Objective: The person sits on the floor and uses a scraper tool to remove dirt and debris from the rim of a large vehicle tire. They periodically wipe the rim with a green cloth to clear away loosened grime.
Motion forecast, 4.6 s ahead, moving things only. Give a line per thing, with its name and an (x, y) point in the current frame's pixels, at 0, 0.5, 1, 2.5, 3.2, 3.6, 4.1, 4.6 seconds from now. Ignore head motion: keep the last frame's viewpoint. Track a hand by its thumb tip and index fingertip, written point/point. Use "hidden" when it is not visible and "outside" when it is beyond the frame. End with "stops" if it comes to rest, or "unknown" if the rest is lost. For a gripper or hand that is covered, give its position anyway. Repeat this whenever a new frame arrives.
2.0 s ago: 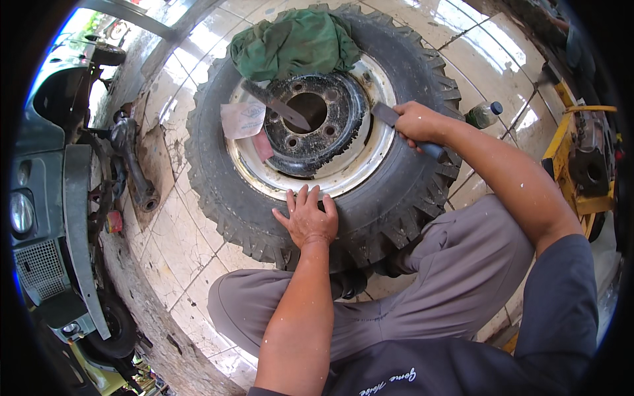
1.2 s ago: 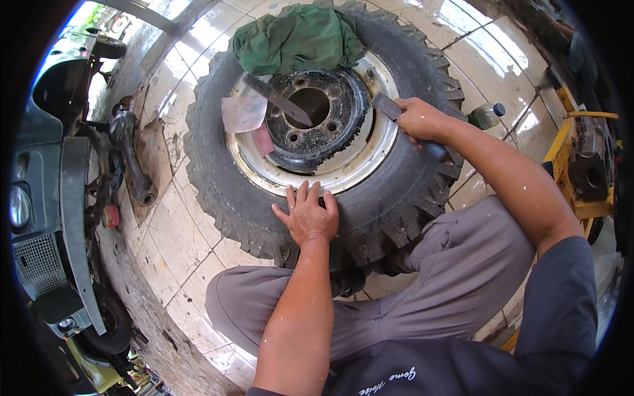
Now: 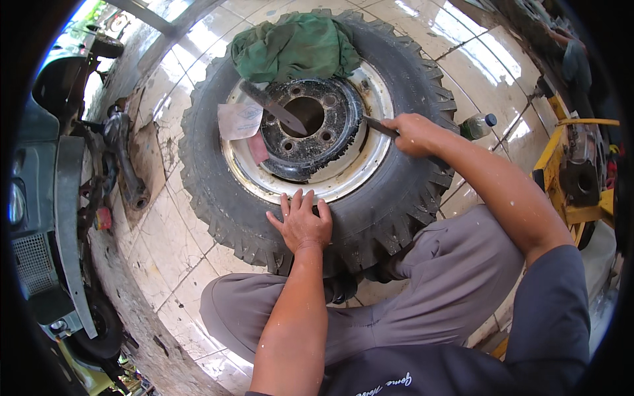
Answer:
metal scraper with blue handle: (403, 139) (408, 127) (382, 157) (375, 159) (376, 158) (377, 158) (374, 162) (367, 160)
right hand: (401, 135)/(382, 122) (402, 126)/(394, 113) (380, 148)/(391, 128) (371, 151)/(386, 128) (372, 149)/(386, 127) (373, 147)/(384, 125) (371, 154)/(383, 131) (361, 156)/(377, 133)

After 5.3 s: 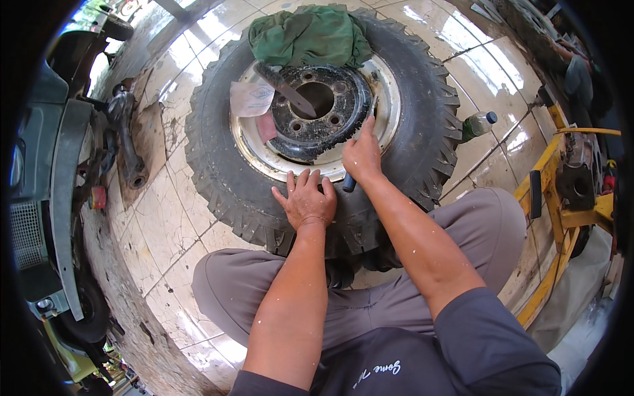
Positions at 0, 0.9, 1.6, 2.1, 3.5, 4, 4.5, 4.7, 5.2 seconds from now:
metal scraper with blue handle: (363, 145) (375, 145) (380, 146) (381, 146) (383, 145) (391, 142) (385, 145) (381, 153) (411, 97)
right hand: (354, 140)/(375, 117) (374, 134)/(390, 118) (379, 134)/(391, 119) (378, 134)/(390, 118) (378, 129)/(380, 122) (387, 130)/(385, 126) (382, 129)/(381, 125) (379, 133)/(378, 129) (406, 99)/(402, 92)

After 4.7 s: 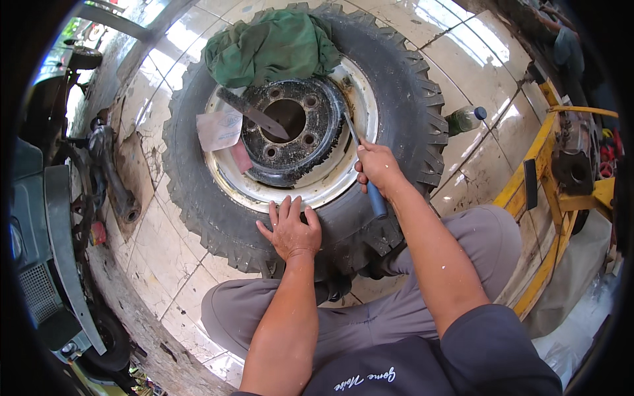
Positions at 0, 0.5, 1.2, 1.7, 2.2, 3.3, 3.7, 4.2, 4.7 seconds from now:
metal scraper with blue handle: (364, 163) (389, 101) (385, 130) (387, 123) (387, 122) (378, 118) (374, 118) stops
right hand: (359, 144)/(358, 137) (384, 105)/(379, 95) (384, 128)/(378, 126) (383, 125)/(374, 116) (384, 123)/(373, 113) (373, 117)/(367, 108) (369, 118)/(361, 105) (368, 120)/(353, 105) (367, 125)/(353, 108)

